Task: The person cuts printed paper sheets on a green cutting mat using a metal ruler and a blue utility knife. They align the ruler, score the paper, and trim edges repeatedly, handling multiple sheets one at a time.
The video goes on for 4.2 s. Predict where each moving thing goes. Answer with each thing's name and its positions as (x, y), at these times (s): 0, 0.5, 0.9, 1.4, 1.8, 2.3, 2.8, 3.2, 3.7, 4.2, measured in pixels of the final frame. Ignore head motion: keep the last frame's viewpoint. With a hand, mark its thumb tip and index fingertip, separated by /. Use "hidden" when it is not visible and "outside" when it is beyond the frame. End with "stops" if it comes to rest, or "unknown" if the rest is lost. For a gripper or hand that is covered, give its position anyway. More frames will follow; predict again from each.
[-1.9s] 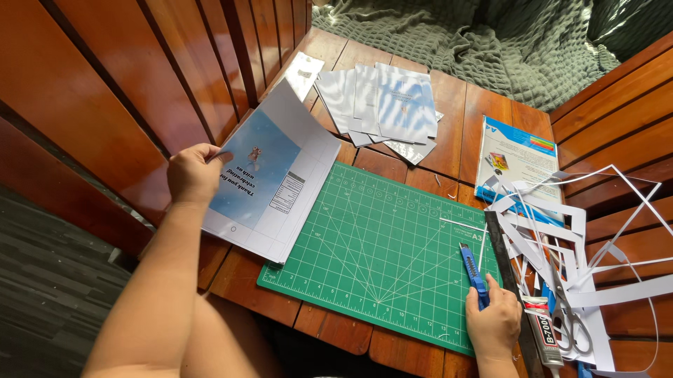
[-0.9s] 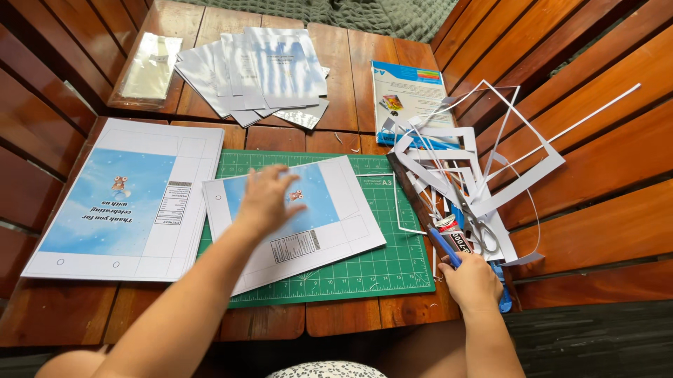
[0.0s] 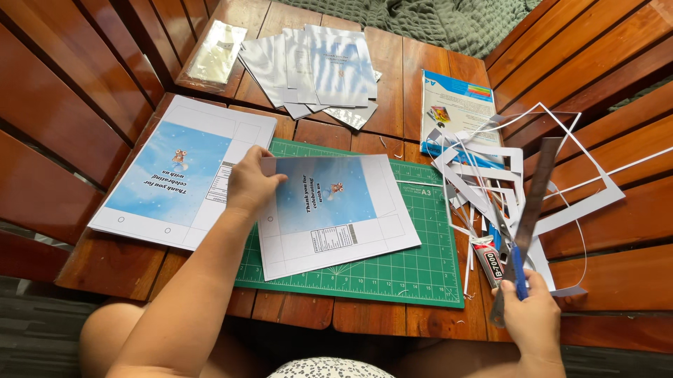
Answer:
printed paper sheet with blue design: (334, 213) (313, 212) (306, 226) (312, 217) stops
metal ruler: (526, 229) (456, 231) (388, 245) (379, 245) stops
blue utility knife: (518, 271) (473, 285) (408, 277) (397, 264) (404, 260) (406, 261) (404, 266) (412, 271) stops
left hand: (286, 178)/(270, 162) (262, 176)/(252, 153) (260, 185)/(255, 164) (336, 193)/(336, 171) (377, 238)/(365, 180) stops
right hand: (508, 282)/(511, 275) (453, 297)/(458, 275) (394, 291)/(394, 267) (391, 284)/(386, 260) (392, 281)/(388, 261) (394, 281)/(388, 261) (395, 287)/(390, 265) (401, 294)/(395, 279) stops

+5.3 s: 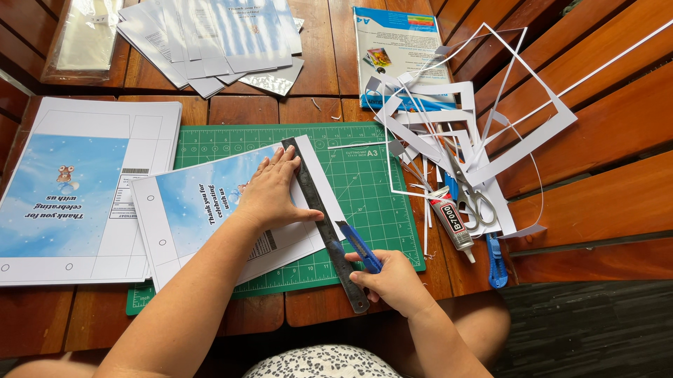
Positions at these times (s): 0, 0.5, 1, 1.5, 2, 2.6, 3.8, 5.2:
blue utility knife: (360, 247) (361, 246) (361, 246) (360, 246) (360, 246) (360, 246) (307, 156) (308, 161)
right hand: (352, 276)/(345, 259) (352, 276)/(345, 258) (351, 276)/(345, 259) (351, 276)/(345, 259) (351, 276)/(345, 259) (351, 275)/(345, 260) (314, 166)/(310, 149) (313, 166)/(307, 155)

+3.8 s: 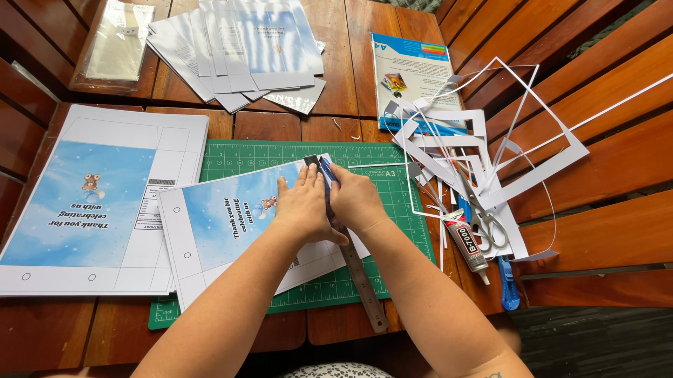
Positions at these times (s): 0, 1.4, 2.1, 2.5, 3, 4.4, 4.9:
blue utility knife: (329, 174) (330, 179) (341, 201) (347, 215) (355, 233) (368, 263) (368, 264)
right hand: (336, 184)/(332, 167) (336, 184)/(330, 173) (349, 212)/(341, 196) (356, 228)/(347, 211) (364, 246)/(355, 229) (375, 279)/(368, 257) (377, 282)/(368, 258)

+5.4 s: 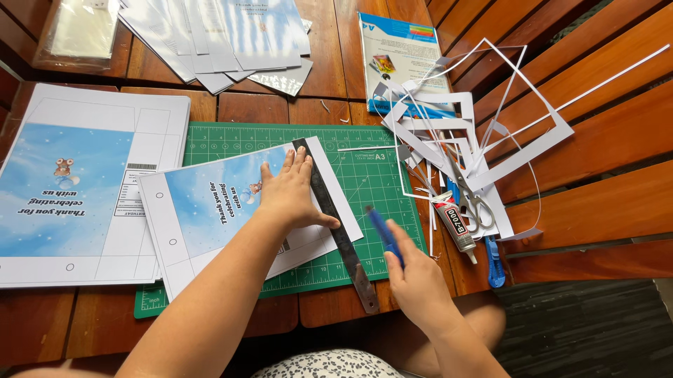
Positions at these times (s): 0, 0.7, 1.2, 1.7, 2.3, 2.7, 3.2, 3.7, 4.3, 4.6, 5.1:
printed paper sheet with blue design: (249, 213) (254, 217) (235, 199) (279, 199) (293, 197) (311, 189) (316, 181) stops
metal ruler: (334, 225) (329, 214) (409, 145) (438, 162) (432, 165) (397, 169) (269, 207) (270, 212) stops
blue utility knife: (385, 235) (366, 249) (423, 217) (441, 227) (433, 226) (409, 231) (311, 242) stops
left hand: (340, 229)/(309, 157) (253, 193)/(222, 155) (219, 119)/(238, 120) (345, 184)/(331, 177) (232, 253)/(235, 183) (282, 258)/(268, 200) (262, 183)/(229, 136) (265, 203)/(234, 145) stops
right hand: (389, 255)/(389, 221) (367, 286)/(371, 263) (401, 244)/(407, 235) (415, 245)/(423, 234) (408, 243)/(417, 232) (389, 249)/(394, 236) (303, 269)/(302, 259) (301, 266)/(300, 253) stops

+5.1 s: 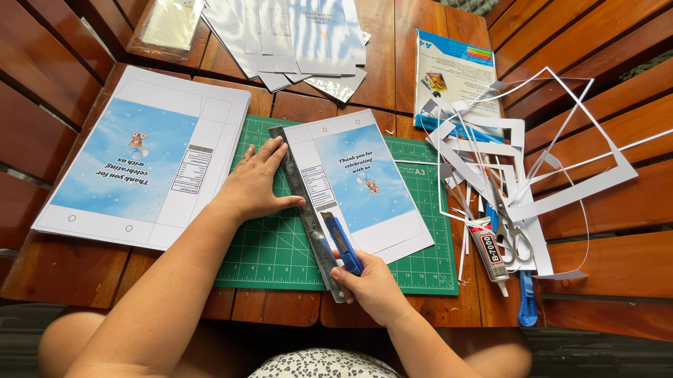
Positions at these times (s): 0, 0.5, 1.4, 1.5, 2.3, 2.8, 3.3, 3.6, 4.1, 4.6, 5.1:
blue utility knife: (343, 244) (340, 245) (340, 244) (340, 245) (361, 261) (349, 265) (347, 270) (342, 281) (329, 290) stops
left hand: (303, 205)/(285, 144) (304, 205)/(286, 144) (304, 204)/(286, 144) (305, 205)/(286, 145) (316, 227)/(286, 149) (319, 227)/(287, 154) (318, 231)/(285, 155) stops
right hand: (333, 270)/(330, 255) (331, 271)/(328, 257) (330, 272)/(329, 258) (330, 272)/(329, 259) (341, 294)/(358, 291) (335, 299)/(348, 288) (329, 307)/(344, 285) (328, 305)/(344, 294) (332, 303)/(338, 285) stops

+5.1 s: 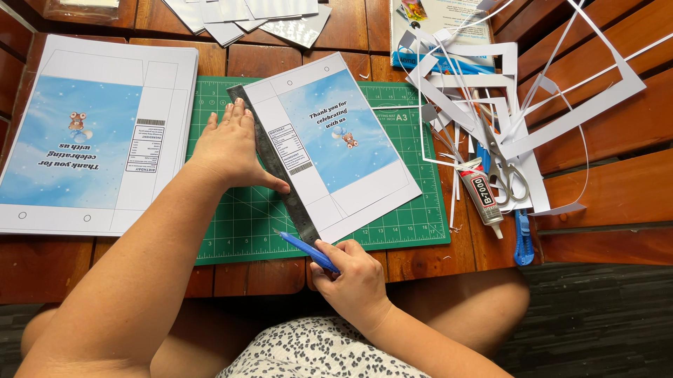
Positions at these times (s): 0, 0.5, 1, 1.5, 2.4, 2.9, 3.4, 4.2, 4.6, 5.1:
blue utility knife: (310, 251) (310, 251) (311, 251) (311, 250) (313, 249) (331, 152) (261, 97) (252, 98) stops
right hand: (316, 265)/(319, 242) (316, 264)/(318, 243) (316, 264)/(318, 243) (317, 264)/(318, 244) (316, 265)/(317, 244) (329, 176)/(323, 167) (267, 106)/(263, 89) (257, 102)/(253, 87) (256, 105)/(252, 88) (258, 111)/(255, 94)

